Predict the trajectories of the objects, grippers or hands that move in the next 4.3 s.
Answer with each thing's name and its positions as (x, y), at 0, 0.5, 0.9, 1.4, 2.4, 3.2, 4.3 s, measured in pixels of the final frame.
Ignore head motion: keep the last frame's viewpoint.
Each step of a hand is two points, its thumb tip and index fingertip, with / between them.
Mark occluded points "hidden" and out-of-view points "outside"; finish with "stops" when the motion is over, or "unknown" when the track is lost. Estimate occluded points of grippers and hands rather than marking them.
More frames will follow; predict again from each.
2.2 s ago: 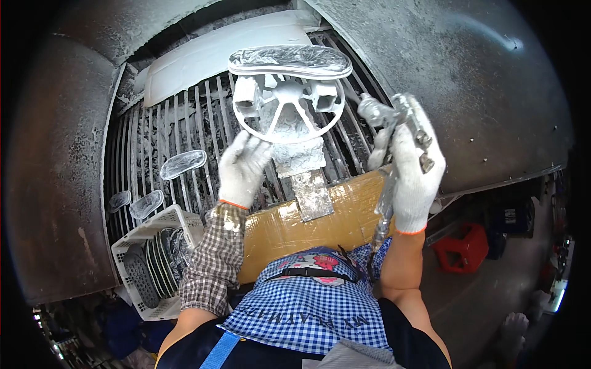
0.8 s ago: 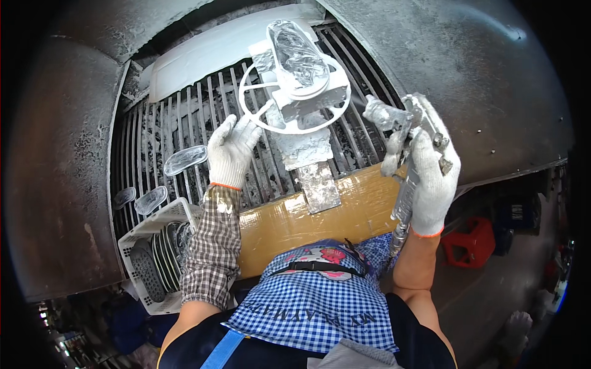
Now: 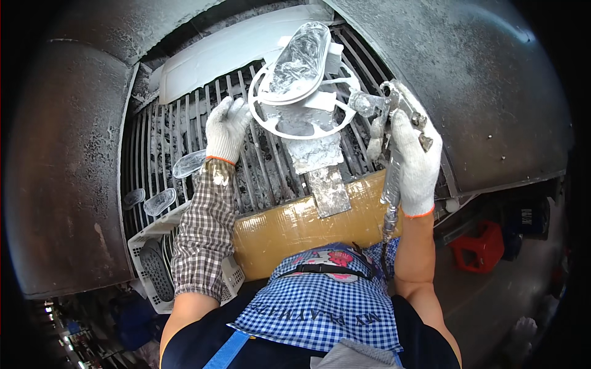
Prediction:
metal spray gun: (390, 108) (391, 91) (412, 85) (395, 107) (416, 146) (389, 93) (417, 119)
left hand: (224, 102)/(230, 98) (250, 128)/(259, 123) (256, 134)/(271, 123) (259, 135)/(272, 123) (295, 127)/(302, 120) (304, 129)/(312, 125) (310, 108)/(314, 104)
right hand: (395, 112)/(388, 86) (397, 93)/(389, 73) (418, 86)/(420, 67) (401, 114)/(399, 86) (421, 151)/(422, 124) (388, 97)/(390, 68) (423, 124)/(423, 99)

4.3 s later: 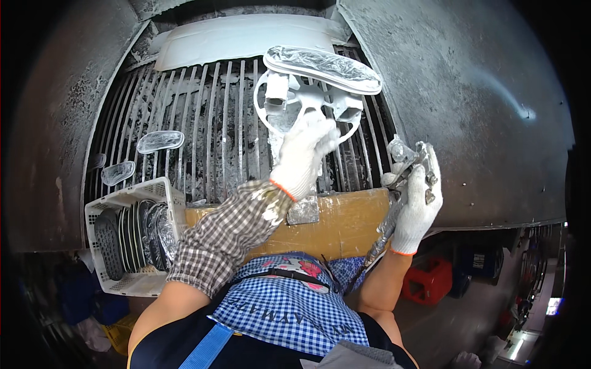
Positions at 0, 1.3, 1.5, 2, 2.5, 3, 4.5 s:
metal spray gun: (414, 161) (392, 145) (396, 157) (380, 182) (354, 194) (350, 195) (339, 195)
film-masked shoe sole: (323, 69) (323, 69) (323, 70) (244, 70) (216, 172) (195, 155) (195, 155)
left hand: (321, 122)/(325, 119) (319, 100)/(320, 97) (328, 72)/(334, 78) (266, 71)/(268, 67) (221, 166)/(223, 164) (231, 158)/(236, 162) (177, 208)/(173, 201)
right hand: (419, 167)/(423, 146) (398, 150)/(401, 125) (400, 163)/(405, 140) (386, 183)/(390, 161) (355, 200)/(359, 179) (350, 200)/(353, 181) (340, 197)/(344, 179)

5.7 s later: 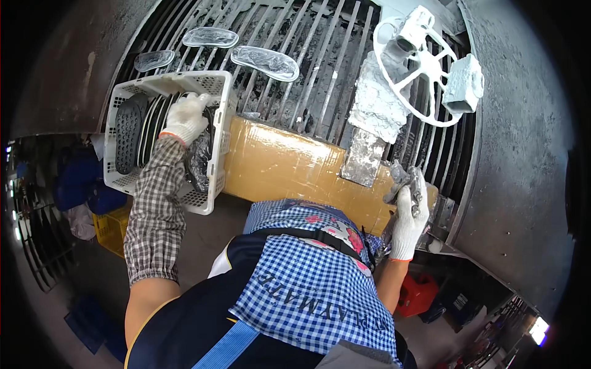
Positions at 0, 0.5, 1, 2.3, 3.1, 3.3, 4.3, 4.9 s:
metal spray gun: (407, 183) (411, 182) (405, 184) (391, 175) (396, 201) (399, 196) stops
film-masked shoe sole: (192, 125) (143, 109) (332, 105) (400, 146) (476, 112) (495, 55) (463, 48) (465, 47)
left hand: (204, 117)/(208, 100) (98, 98)/(101, 93) (282, 103)/(286, 81) (343, 142)/(375, 132) (433, 45)/(426, 22) outside outside outside
right hand: (404, 188)/(413, 171) (405, 186)/(415, 168) (395, 185)/(410, 164) (385, 178)/(402, 152) (381, 213)/(398, 183) (386, 205)/(401, 181) stops

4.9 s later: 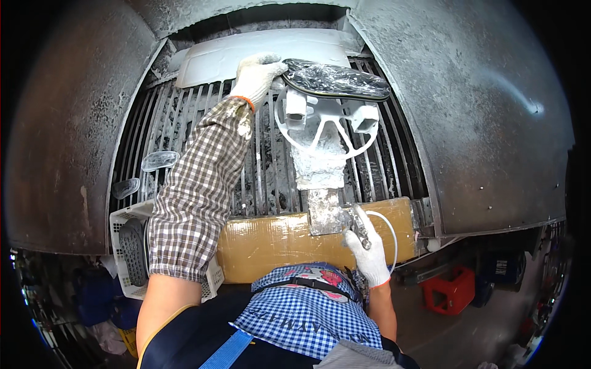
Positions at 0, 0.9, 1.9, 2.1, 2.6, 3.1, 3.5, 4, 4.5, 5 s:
metal spray gun: (356, 224) (361, 221) (369, 131) (377, 130) (395, 139) (406, 137) (425, 140) (421, 144) (438, 154) (430, 169)
left hand: (285, 63)/(280, 57) (265, 96)/(259, 91) (317, 162)/(325, 147) (315, 162)/(324, 150) (315, 161)/(323, 152) (309, 162)/(317, 153) (308, 163)/(316, 152) (299, 160)/(307, 148) (279, 151)/(291, 140) (281, 148)/(289, 140)
right hand: (347, 234)/(355, 210) (352, 229)/(360, 204) (367, 145)/(373, 115) (376, 144)/(379, 117) (388, 150)/(395, 126) (408, 144)/(410, 120) (422, 145)/(428, 126) (422, 150)/(425, 128) (440, 159)/(443, 139) (438, 175)/(439, 151)

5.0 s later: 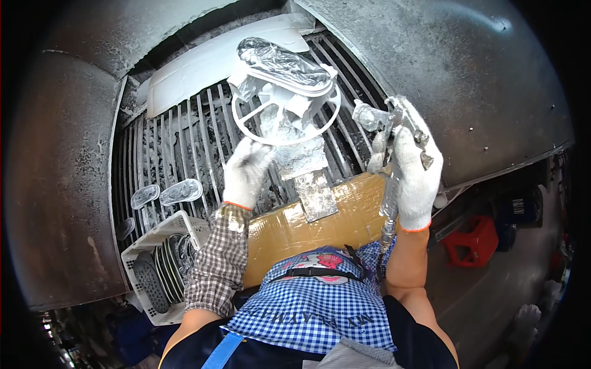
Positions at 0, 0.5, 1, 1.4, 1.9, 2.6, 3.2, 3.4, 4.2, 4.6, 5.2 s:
metal spray gun: (394, 123) (390, 128) (358, 118) (358, 104) (349, 106) (373, 94) (344, 103) (364, 99) (386, 112) (408, 110) (414, 108)
left hand: (248, 147)/(255, 136) (262, 149)/(274, 135) (238, 144)/(248, 132) (230, 140)/(237, 132) (254, 151)/(264, 137) (254, 152)/(266, 137) (248, 151)/(260, 135) (242, 149)/(256, 132) (227, 141)/(236, 133) (220, 136)/(228, 128) (268, 149)/(280, 138)
right hand: (404, 126)/(401, 101) (398, 130)/(391, 104) (362, 128)/(357, 100) (359, 110)/(360, 87) (348, 116)/(348, 90) (374, 99)/(377, 77) (344, 112)/(343, 86) (362, 107)/(362, 82) (390, 120)/(390, 94) (415, 112)/(413, 89) (420, 113)/(420, 87)

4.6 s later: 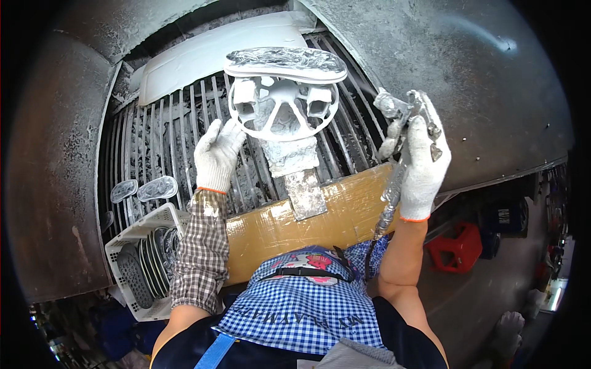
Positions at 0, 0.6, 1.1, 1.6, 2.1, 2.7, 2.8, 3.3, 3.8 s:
metal spray gun: (408, 114) (415, 113) (405, 133) (396, 136) (368, 124) (374, 110) (380, 110) (357, 126) (380, 158)
left hand: (213, 128)/(222, 120) (261, 144)/(274, 134) (233, 140)/(247, 130) (215, 133)/(225, 126) (220, 142)/(227, 135) (263, 148)/(275, 139) (264, 147)/(276, 137) (238, 141)/(251, 128) (224, 141)/(227, 131)
right hand: (416, 117)/(415, 95) (421, 119)/(422, 93) (412, 142)/(409, 112) (400, 149)/(394, 117) (374, 131)/(370, 103) (378, 117)/(376, 92) (382, 117)/(384, 92) (359, 138)/(358, 105) (381, 165)/(382, 142)

